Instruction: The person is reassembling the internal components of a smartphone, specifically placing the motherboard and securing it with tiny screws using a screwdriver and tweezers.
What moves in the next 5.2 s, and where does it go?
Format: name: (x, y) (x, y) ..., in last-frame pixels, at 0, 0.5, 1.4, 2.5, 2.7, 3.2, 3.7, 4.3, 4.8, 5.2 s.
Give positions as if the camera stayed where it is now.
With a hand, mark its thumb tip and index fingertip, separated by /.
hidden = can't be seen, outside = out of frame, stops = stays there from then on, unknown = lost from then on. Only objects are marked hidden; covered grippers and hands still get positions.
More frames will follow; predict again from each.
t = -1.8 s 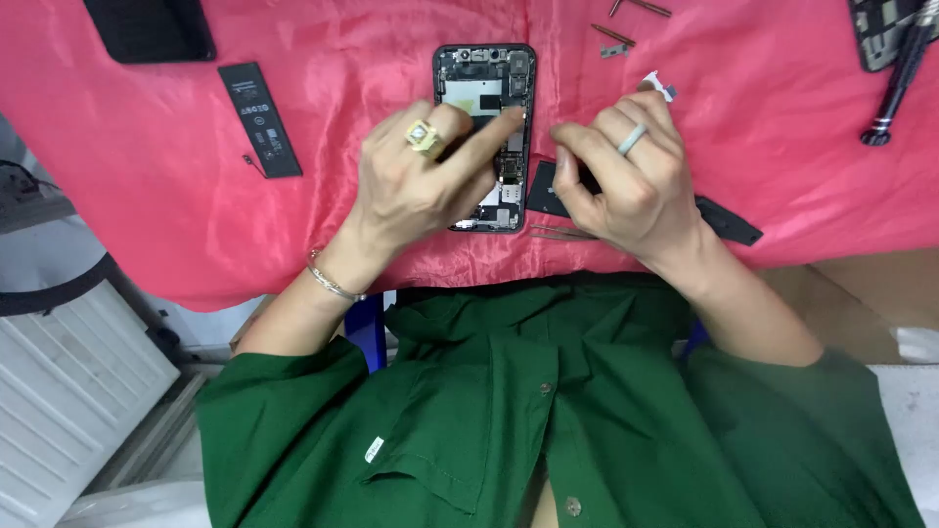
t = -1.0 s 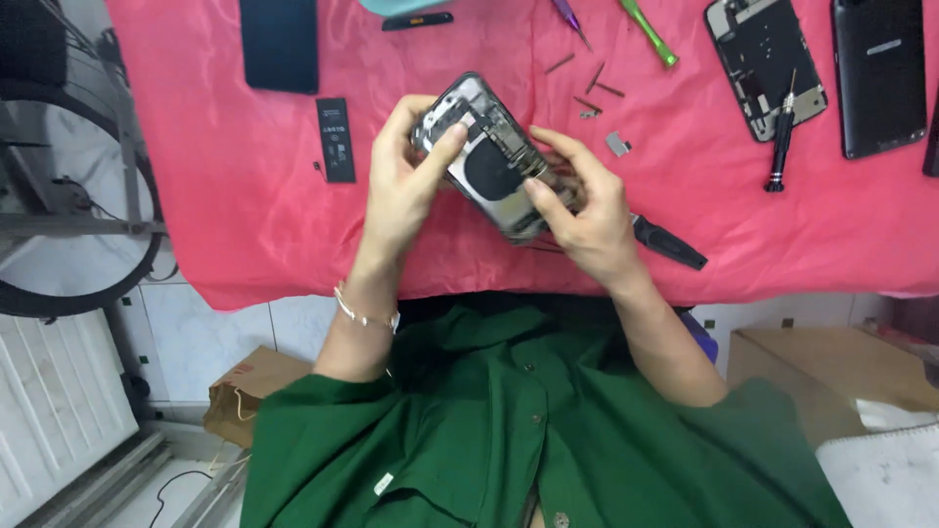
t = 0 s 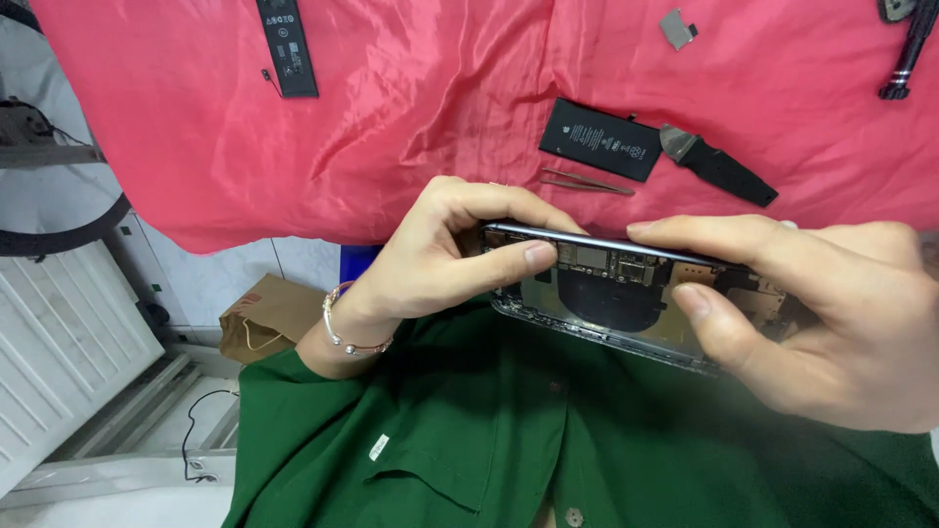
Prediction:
opened smartphone chassis: (634, 298) (628, 305) (622, 311) (605, 290) (603, 285) (606, 285) (598, 305) (588, 311) (587, 302) (589, 287)
left hand: (554, 251)/(577, 230) (545, 272)/(572, 252) (536, 282)/(560, 256) (527, 266)/(535, 263) (529, 260)/(538, 255) (526, 261)/(550, 238) (529, 270)/(555, 248) (516, 277)/(541, 263) (507, 267)/(531, 259) (516, 274)/(540, 245)
right hand: (689, 288)/(654, 230) (681, 288)/(636, 241) (672, 292)/(628, 251) (648, 259)/(607, 229) (647, 253)/(606, 221) (656, 249)/(616, 219) (667, 289)/(622, 244) (658, 302)/(605, 252) (646, 278)/(604, 245) (643, 251)/(615, 230)

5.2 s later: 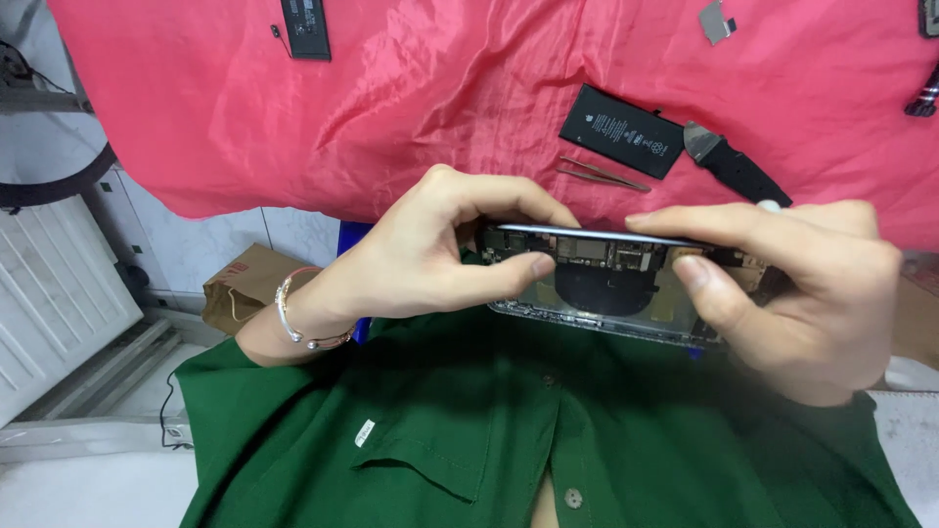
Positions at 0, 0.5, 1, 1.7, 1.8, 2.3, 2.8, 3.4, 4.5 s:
opened smartphone chassis: (619, 283) (601, 266) (586, 251) (587, 252) (588, 251) (588, 258) (588, 268) (601, 267) (637, 292)
left hand: (549, 265)/(575, 236) (544, 247)/(560, 221) (549, 241)/(571, 188) (536, 222)/(568, 177) (537, 218)/(567, 176) (529, 215)/(563, 182) (518, 212)/(550, 181) (521, 206)/(546, 179) (596, 325)/(606, 269)
right hand: (678, 249)/(652, 226) (660, 230)/(636, 209) (646, 233)/(640, 206) (624, 227)/(646, 184) (630, 218)/(650, 186) (659, 243)/(647, 193) (666, 254)/(651, 204) (679, 257)/(665, 209) (707, 246)/(692, 232)

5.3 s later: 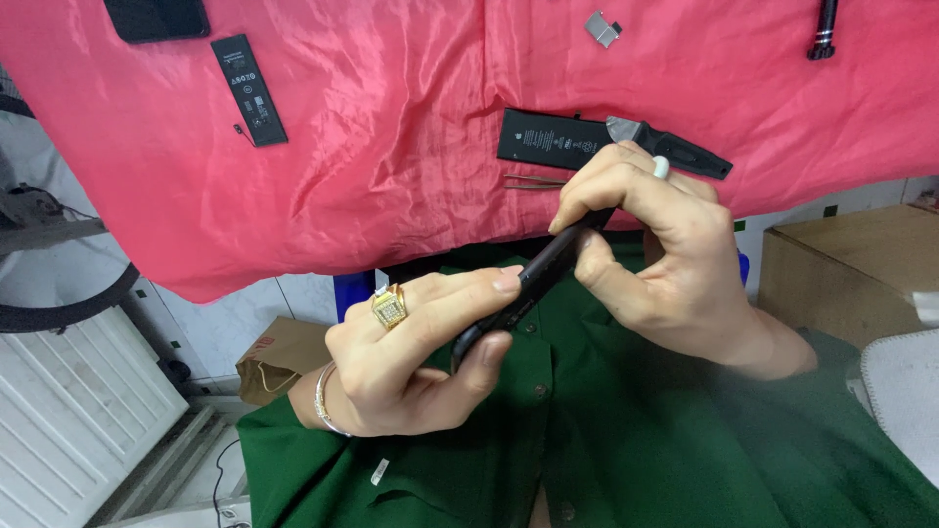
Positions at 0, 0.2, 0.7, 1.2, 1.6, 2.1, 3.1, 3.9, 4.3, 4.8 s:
opened smartphone chassis: (531, 285) (522, 279) (559, 267) (572, 327) (565, 332) (564, 334) (574, 339) (579, 343) (585, 352) (586, 352)
left hand: (503, 329)/(504, 289) (481, 311)/(487, 270) (487, 256)/(507, 248) (525, 301)/(532, 274) (524, 318)/(526, 289) (518, 319)/(528, 290) (520, 327)/(532, 302) (524, 336)/(536, 306) (534, 358)/(529, 311) (537, 358)/(528, 330)
right hand: (578, 224)/(565, 230) (576, 219)/(556, 217) (608, 183)/(578, 126) (602, 216)/(548, 181) (588, 228)/(537, 197) (593, 237)/(546, 204) (602, 236)/(549, 206) (607, 237)/(552, 209) (613, 242)/(552, 209) (608, 236)/(550, 210)

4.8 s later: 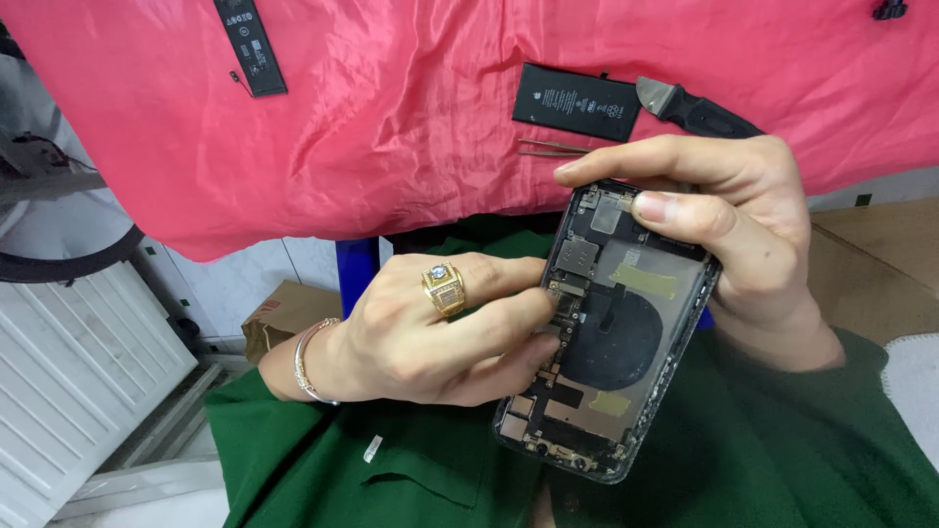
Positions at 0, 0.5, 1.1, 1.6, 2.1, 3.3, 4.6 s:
opened smartphone chassis: (606, 331) (589, 338) (569, 503) outside outside (544, 464) (530, 145)
left hand: (550, 336)/(542, 304) (532, 316)/(546, 283) (504, 468)/(522, 462) outside outside/(524, 500) (524, 471)/(543, 426) (539, 105)/(543, 92)
right hand: (641, 201)/(574, 170) (627, 209)/(555, 176) (615, 384)/(530, 307) (654, 523)/(570, 430) (623, 460)/(547, 383) (639, 422)/(598, 370) (612, 53)/outside

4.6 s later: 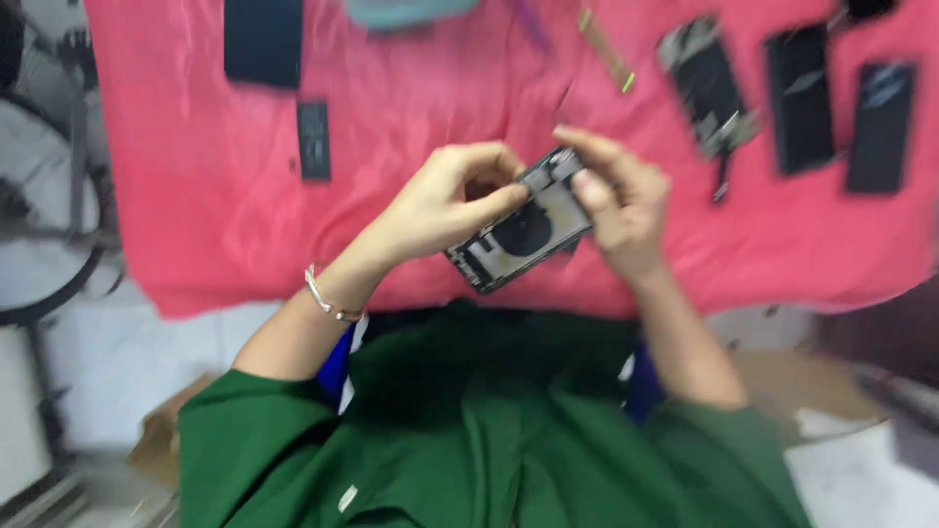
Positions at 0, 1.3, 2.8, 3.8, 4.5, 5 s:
opened smartphone chassis: (522, 221) (535, 137) (550, 103) (549, 116) (543, 127) (552, 142)
left hand: (529, 199)/(532, 192) (548, 108)/(554, 116) (538, 88)/(563, 67) (530, 90)/(558, 73) (528, 95)/(555, 83) (531, 98)/(559, 86)
right hand: (576, 174)/(559, 128) (586, 105)/(574, 67) (558, 110)/(561, 82) (560, 125)/(565, 107) (561, 129)/(561, 118) (571, 150)/(573, 128)

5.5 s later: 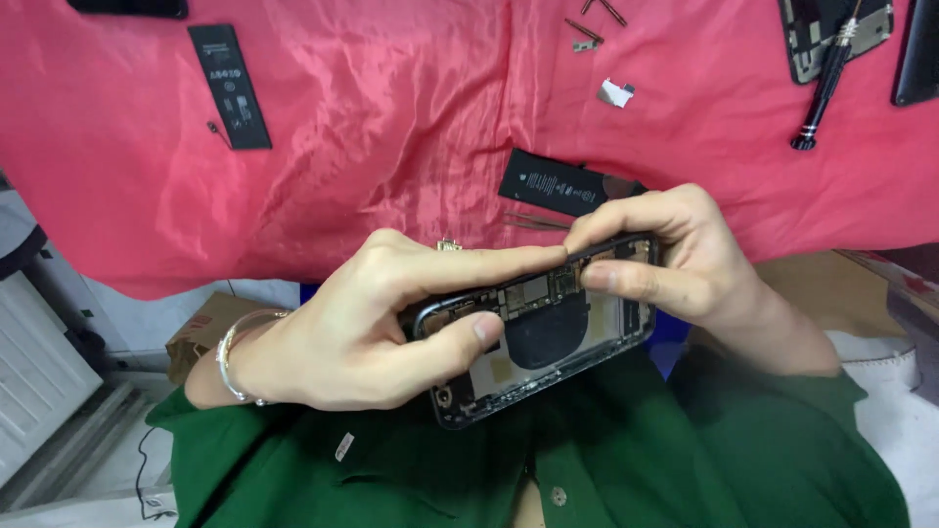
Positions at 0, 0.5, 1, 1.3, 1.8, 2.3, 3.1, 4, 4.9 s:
opened smartphone chassis: (536, 327) (555, 392) (549, 290) (539, 298) (510, 285) (538, 332) (568, 384) (561, 391) (541, 345)
left hand: (496, 322)/(556, 247) (522, 426)/(578, 336) (553, 407)/(539, 205) (535, 449)/(504, 230) (510, 488)/(484, 195) outside/(533, 224) outside/(578, 311) outside/(598, 337) (583, 492)/(576, 270)
right hand: (587, 270)/(569, 250) (610, 307)/(586, 286) (631, 242)/(623, 203) (600, 334)/(636, 230) (595, 267)/(593, 234) (595, 275)/(619, 249) (637, 317)/(650, 286) (623, 320)/(630, 291) (614, 292)/(614, 258)

